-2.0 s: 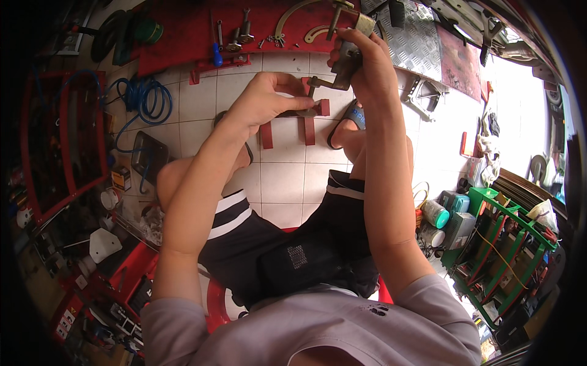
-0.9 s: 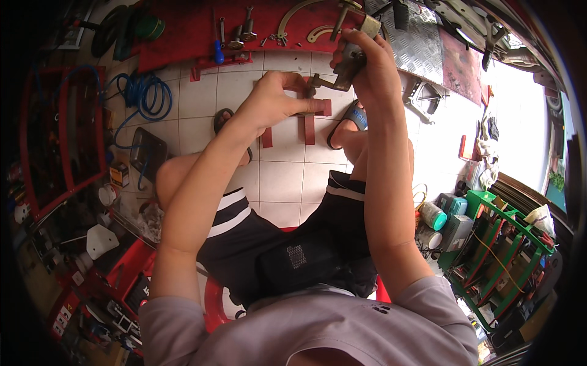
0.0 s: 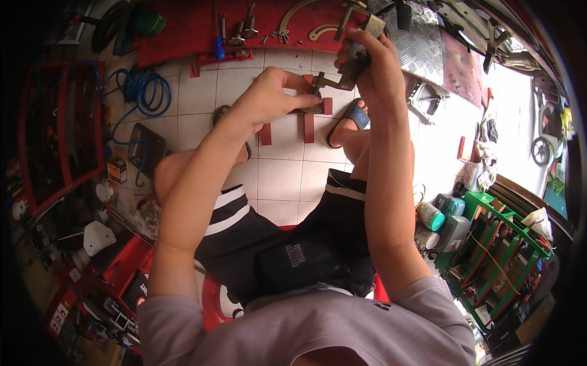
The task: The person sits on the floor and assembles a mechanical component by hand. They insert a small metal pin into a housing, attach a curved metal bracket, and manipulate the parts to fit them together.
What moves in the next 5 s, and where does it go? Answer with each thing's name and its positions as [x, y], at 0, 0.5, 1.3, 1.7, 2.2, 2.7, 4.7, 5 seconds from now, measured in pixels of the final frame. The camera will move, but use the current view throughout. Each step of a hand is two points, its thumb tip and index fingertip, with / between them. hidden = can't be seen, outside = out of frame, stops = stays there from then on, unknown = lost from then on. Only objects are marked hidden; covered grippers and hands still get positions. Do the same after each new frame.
left hand: [320, 102]/[315, 95] [319, 99]/[315, 90] [321, 100]/[317, 90] [322, 96]/[319, 92] [322, 99]/[321, 93] [321, 100]/[318, 92] [324, 96]/[328, 95] [322, 97]/[323, 93]

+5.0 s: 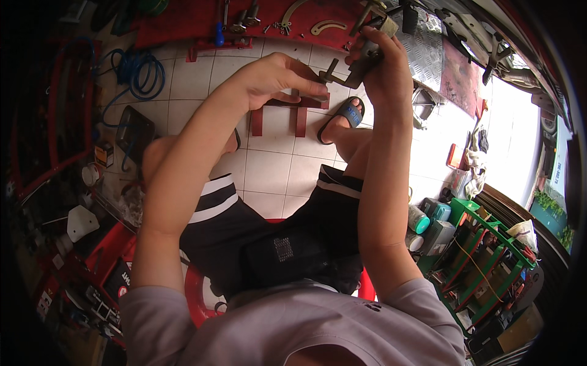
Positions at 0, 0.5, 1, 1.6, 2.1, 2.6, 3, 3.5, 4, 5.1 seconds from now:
brass-coloured metal clamp housing with knob screws: [366, 59] [385, 56] [383, 55] [362, 33] [358, 34] [361, 54] [360, 55] [358, 56] [354, 58] [351, 59]
left hand: [322, 90]/[322, 86] [319, 47]/[327, 48] [306, 33]/[318, 50] [280, 16]/[293, 24] [293, 22]/[296, 11] [320, 61]/[326, 66] [328, 68]/[328, 69] [330, 78]/[328, 76] [335, 79]/[327, 78] [321, 90]/[327, 85]
right hand: [371, 30]/[364, 27] [411, 39]/[407, 36] [407, 37]/[402, 36] [373, 30]/[373, 17] [376, 33]/[378, 20] [370, 30]/[358, 26] [375, 27]/[357, 30] [369, 26]/[354, 29] [364, 26]/[350, 30] [359, 27]/[342, 30]

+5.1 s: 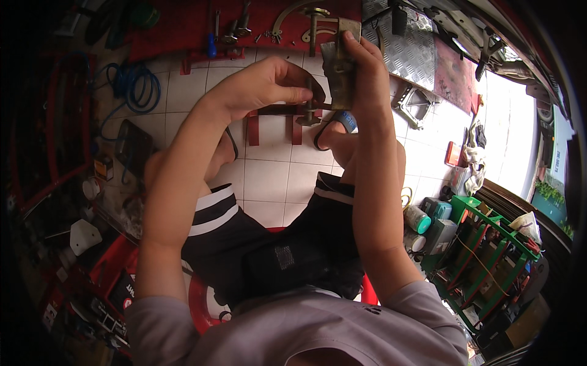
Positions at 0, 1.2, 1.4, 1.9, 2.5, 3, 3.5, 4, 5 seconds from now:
brass-coloured metal clamp housing with knob screws: [341, 66] [344, 67] [343, 66] [344, 67] [346, 67] [343, 69] [345, 67] [327, 58] [311, 78]
left hand: [313, 99]/[319, 94] [320, 93]/[318, 86] [324, 89]/[320, 81] [319, 96]/[318, 87] [321, 91]/[318, 87] [321, 96]/[318, 84] [320, 91]/[325, 81] [302, 85]/[309, 77] [305, 57]/[306, 67]
right hand: [347, 34]/[331, 37] [351, 33]/[336, 36] [351, 33]/[336, 36] [350, 33]/[335, 36] [353, 34]/[337, 36] [349, 35]/[334, 38] [350, 33]/[337, 38] [338, 37]/[326, 49] [319, 78]/[316, 72]

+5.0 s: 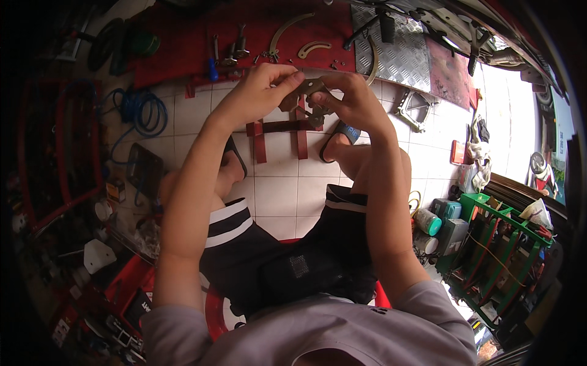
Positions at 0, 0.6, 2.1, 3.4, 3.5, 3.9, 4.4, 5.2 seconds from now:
brass-coloured metal clamp housing with knob screws: [307, 96] [356, 105] [362, 106] [384, 76] [382, 74] [389, 76] [390, 69] [387, 68]
long curved brass-coloured metal bracket: [285, 26] [285, 26] [285, 26] [285, 26] [285, 26] [285, 26] [290, 25] [325, 28]
left hand: [299, 77]/[301, 86] [342, 125]/[332, 121] [357, 107]/[360, 105] [314, 144]/[302, 133] [313, 136]/[300, 126] [302, 62]/[299, 61] [276, 43]/[272, 35] [313, 35]/[310, 47]
right hand: [315, 95]/[311, 90] [349, 70]/[349, 77] [366, 73]/[358, 83] [393, 30]/[380, 59] [388, 35]/[380, 61] [385, 41]/[380, 58] [393, 32]/[391, 61] [392, 33]/[384, 55]

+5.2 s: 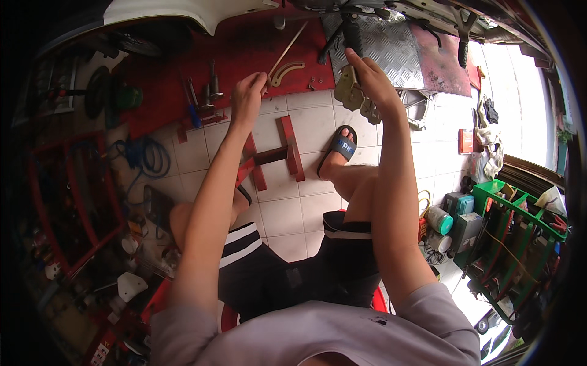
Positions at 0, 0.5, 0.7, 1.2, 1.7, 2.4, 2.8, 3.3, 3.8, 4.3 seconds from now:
brass-coloured metal clamp housing with knob screws: [352, 92] [348, 106] [345, 108] [345, 111] [345, 115] [351, 98] [349, 98] [344, 105] stops
long curved brass-coloured metal bracket: [281, 57] [282, 132] [276, 136] [277, 133] [277, 130] [270, 98] [258, 90] [266, 106] [268, 104] [261, 110]
left hand: [267, 73]/[269, 85] [252, 131]/[236, 138] [245, 135]/[228, 141] [244, 131]/[226, 137] [242, 128]/[225, 134] [229, 113]/[240, 130] [221, 102]/[233, 125] [239, 107]/[243, 136] [243, 106]/[246, 135] [247, 108]/[251, 134]
right hand: [349, 49]/[348, 75] [356, 50]/[326, 70] [339, 61]/[325, 58] [339, 60]/[326, 76] [331, 60]/[323, 82] [359, 47]/[335, 66] [365, 46]/[333, 60] [374, 48]/[346, 73] [375, 45]/[345, 71] [339, 63]/[333, 78]

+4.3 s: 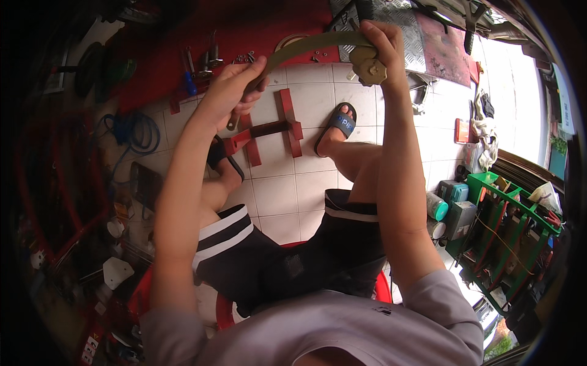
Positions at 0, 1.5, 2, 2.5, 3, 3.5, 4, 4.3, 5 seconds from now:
brass-coloured metal clamp housing with knob screws: [367, 63] [340, 68] [324, 85] [326, 84] [328, 79] [337, 73] [325, 81] [329, 79] [332, 92]
long curved brass-coloured metal bracket: [282, 56] [238, 84] [226, 64] [236, 64] [236, 64] [266, 69] [274, 109] [275, 108] [274, 120]
left hand: [262, 57]/[263, 86] [240, 81]/[243, 76] [226, 59]/[226, 56] [236, 60]/[237, 55] [242, 59]/[243, 59] [272, 79]/[275, 92] [296, 91]/[289, 104] [295, 91]/[286, 109] [301, 101]/[290, 113]
right hand: [365, 23]/[355, 39] [326, 23]/[326, 45] [308, 32]/[300, 59] [309, 35]/[305, 52] [316, 53]/[311, 55] [326, 47]/[318, 51] [312, 57]/[309, 51] [323, 44]/[313, 42] [312, 66]/[304, 48]

